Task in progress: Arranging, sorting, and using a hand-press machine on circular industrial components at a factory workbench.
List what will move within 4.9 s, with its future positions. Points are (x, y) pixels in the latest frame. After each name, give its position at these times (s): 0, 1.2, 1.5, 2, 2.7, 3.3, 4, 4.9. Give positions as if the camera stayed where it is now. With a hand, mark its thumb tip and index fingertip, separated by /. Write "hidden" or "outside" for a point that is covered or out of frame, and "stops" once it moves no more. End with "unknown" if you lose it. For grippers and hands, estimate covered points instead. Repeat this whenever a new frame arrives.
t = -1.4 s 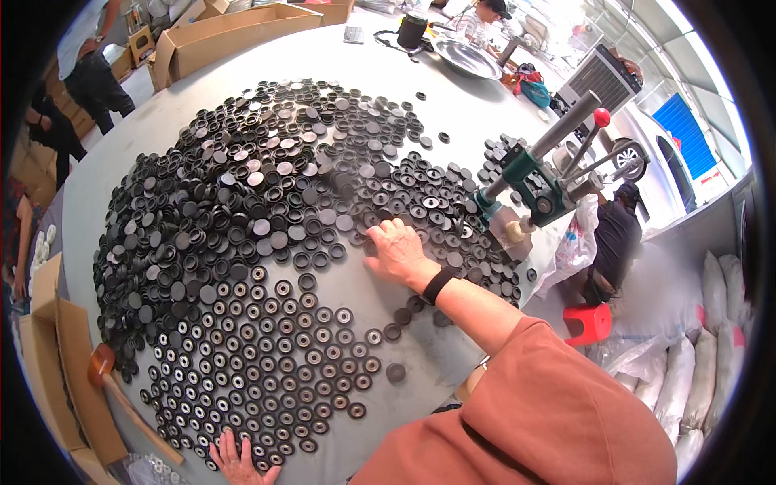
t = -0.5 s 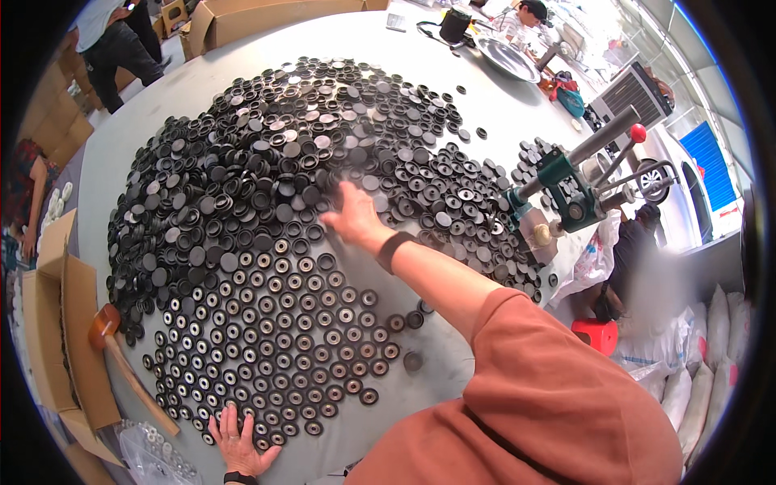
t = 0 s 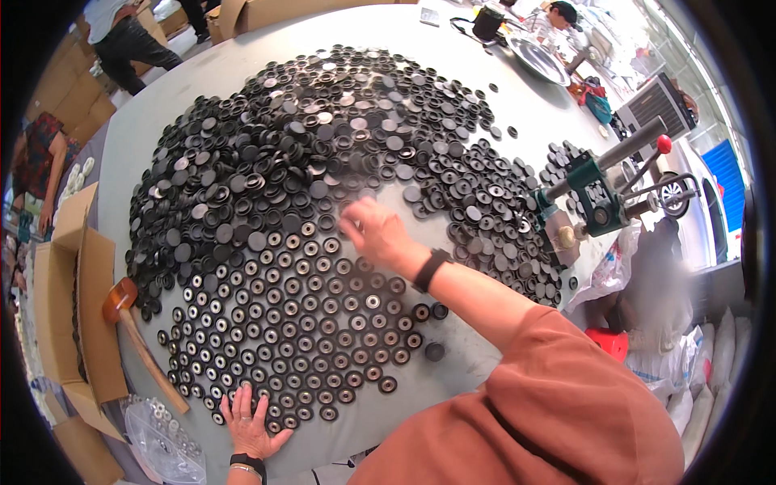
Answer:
batch of black discs with metal inserts: (291, 327) (306, 335) (287, 337) (292, 343) (316, 327) (254, 359) (289, 341) (316, 337)
left hand: (292, 431)/(264, 399) (431, 379)/(433, 346) (402, 404)/(377, 369) (367, 412)/(335, 382) (435, 397)/(421, 358) (231, 392)/(179, 383) (255, 387)/(207, 367) (227, 311)/(212, 295)
right hand: (342, 228)/(347, 218) (390, 302)/(366, 281) (327, 321)/(307, 283) (290, 323)/(270, 296) (284, 279)/(275, 246) (213, 356)/(191, 331) (224, 371)/(206, 353) (246, 288)/(243, 276)

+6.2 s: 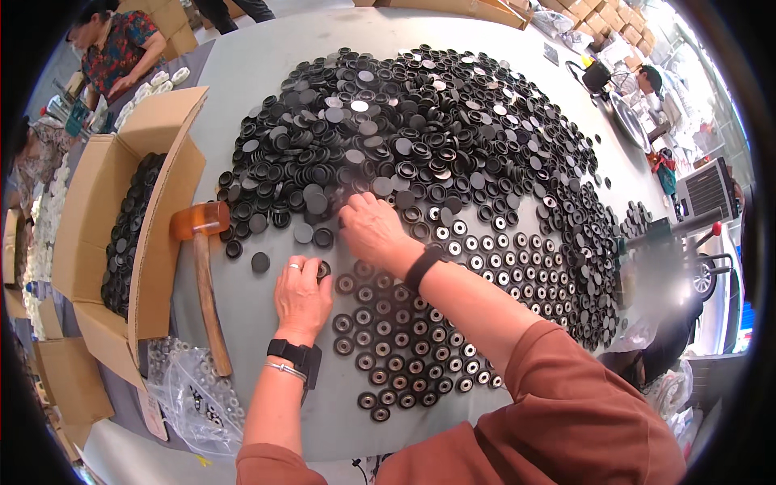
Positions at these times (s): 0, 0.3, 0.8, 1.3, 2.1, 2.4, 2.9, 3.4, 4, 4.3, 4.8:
orange mallet with wooden handle: (202, 269) (202, 269) (202, 269) (202, 269) (202, 269) (202, 269) (202, 269) (202, 269) (202, 269) (202, 278) (346, 322)
black disc with metal insert: hidden hidden hidden hidden (293, 376) (277, 368) (289, 373) (288, 376) (289, 374) (281, 379) (281, 379)
black disc with metal insert: hidden hidden hidden (425, 256) (337, 365) (297, 359) stops
black disc with metal insert: hidden hidden hidden hidden hidden hidden (458, 203) (430, 213) (298, 335) (288, 343) (288, 343)
left hand: (327, 281)/(321, 266) (332, 288)/(326, 270) (342, 252)/(339, 231) (385, 268)/(379, 249) (294, 369)/(287, 353) (281, 365)/(278, 355) (288, 375)/(285, 362) (293, 380)/(285, 364) (298, 376)/(275, 357) (229, 348)/(209, 334) (345, 427)/(331, 410)
right hand: (344, 233)/(348, 219) (380, 261)/(383, 247) (387, 210)/(390, 200) (421, 266)/(430, 237) (337, 375)/(334, 352) (307, 355)/(303, 339) (460, 203)/(468, 200) (425, 223)/(437, 210) (307, 346)/(303, 324) (309, 370)/(313, 356) (320, 342)/(330, 313)

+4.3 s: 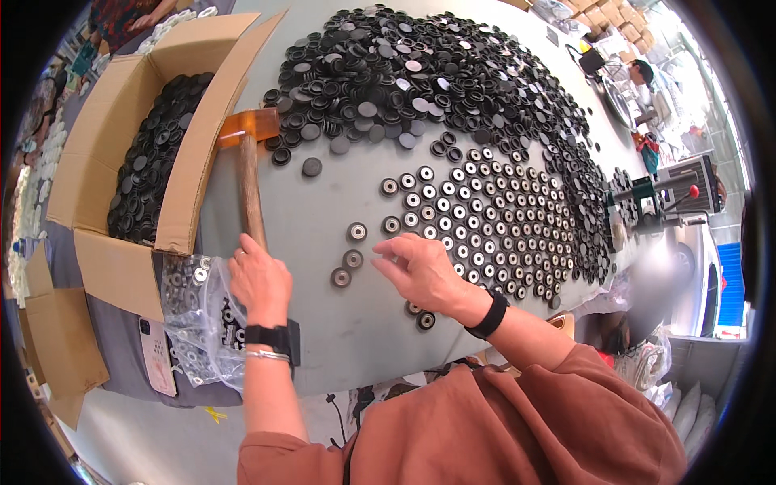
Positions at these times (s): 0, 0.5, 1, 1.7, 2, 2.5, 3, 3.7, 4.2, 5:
orange mallet with wooden handle: (250, 179) (421, 206) (395, 247) (381, 269) (382, 280) (423, 262) (506, 275) (522, 270) (519, 271) (457, 197)
left hand: (270, 257)/(249, 241) (408, 325)/(393, 307) (349, 287)/(336, 268) (353, 291)/(324, 260) (340, 295)/(305, 264) (345, 289)/(310, 254) (375, 257)/(365, 220) (416, 215)/(399, 177) (414, 215)/(401, 177) (410, 224)/(384, 174)
right hand: (377, 259)/(379, 248) (413, 211)/(410, 195) (403, 271)/(404, 212) (391, 290)/(388, 246) (383, 305)/(377, 254) (431, 291)/(432, 245) (506, 295)/(511, 260) (523, 289)/(524, 262) (522, 287)/(519, 261) (468, 213)/(468, 184)

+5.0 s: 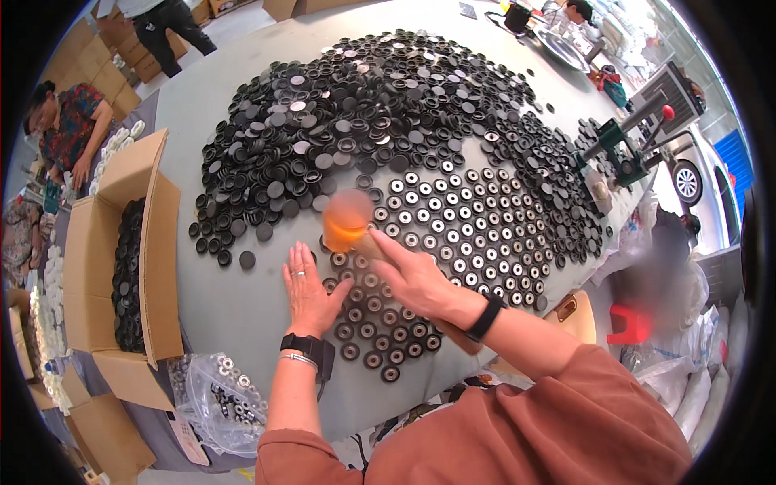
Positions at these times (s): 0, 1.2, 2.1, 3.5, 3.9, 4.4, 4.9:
orange mallet with wooden handle: (370, 249) (530, 251) (472, 100) (454, 90) stops
yellow plastic stool: (572, 318) (572, 318) (572, 318) (572, 318) (573, 325) (554, 341) (547, 353)
left hand: (349, 282)/(306, 245) (380, 442)/(383, 444) outside (526, 299)/(524, 284) (515, 330)/(524, 314) (508, 332)/(514, 313) (503, 331)/(508, 313)
right hand: (378, 266)/(373, 233) (524, 308)/(527, 296) (469, 91)/(458, 104) (540, 376)/(538, 372) (541, 320)/(542, 310) (528, 335)/(531, 334) (511, 357)/(509, 351)

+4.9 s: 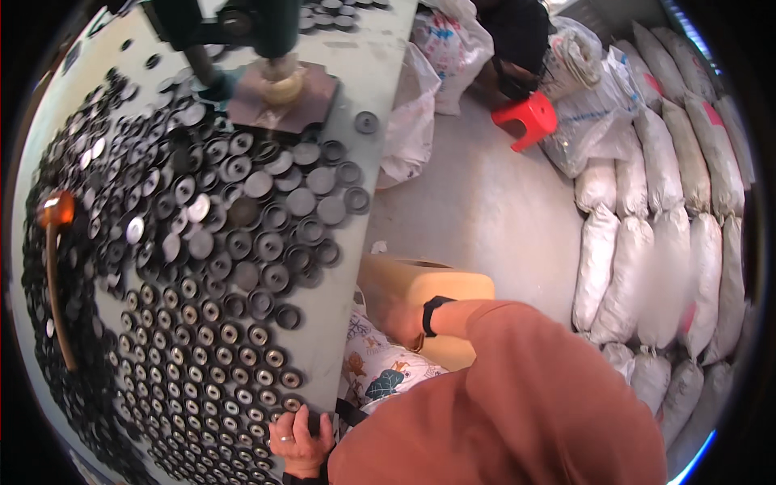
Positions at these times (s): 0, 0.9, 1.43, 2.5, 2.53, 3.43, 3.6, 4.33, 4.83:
round black cap: hidden hidden hidden hidden hidden (293, 407) (287, 403) (289, 309) (267, 277)
left hand: (322, 417)/(304, 408) (321, 415)/(306, 404) (322, 372)/(291, 374) (282, 265)/(237, 267) (282, 280)/(239, 284) (300, 393)/(274, 403) (304, 394)/(272, 403) (430, 424)/(417, 415) (569, 469)/(606, 449)
right hand: (400, 336)/(394, 328) (359, 232)/(338, 140) (326, 278)/(276, 205) (235, 249)/(195, 181) (251, 261)/(197, 200) (220, 265)/(183, 263) (249, 313)/(225, 304) (284, 312)/(284, 300) (339, 195)/(332, 184)

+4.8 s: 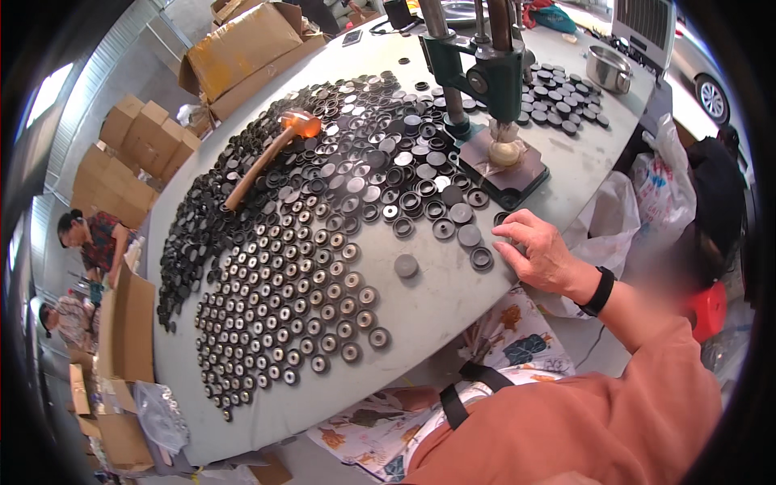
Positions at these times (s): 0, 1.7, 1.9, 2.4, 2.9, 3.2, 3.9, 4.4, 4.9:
round black cap: hidden (433, 236) (436, 229) (449, 219) (470, 251) (476, 215) (449, 222) hidden hidden
right hand: (499, 245)/(499, 234) (447, 238)/(442, 225) (450, 238)/(445, 228) (457, 210)/(454, 217) (480, 250)/(471, 244) (479, 217)/(474, 207) (449, 210)/(453, 200) (449, 219)/(439, 204) (448, 233)/(456, 207)

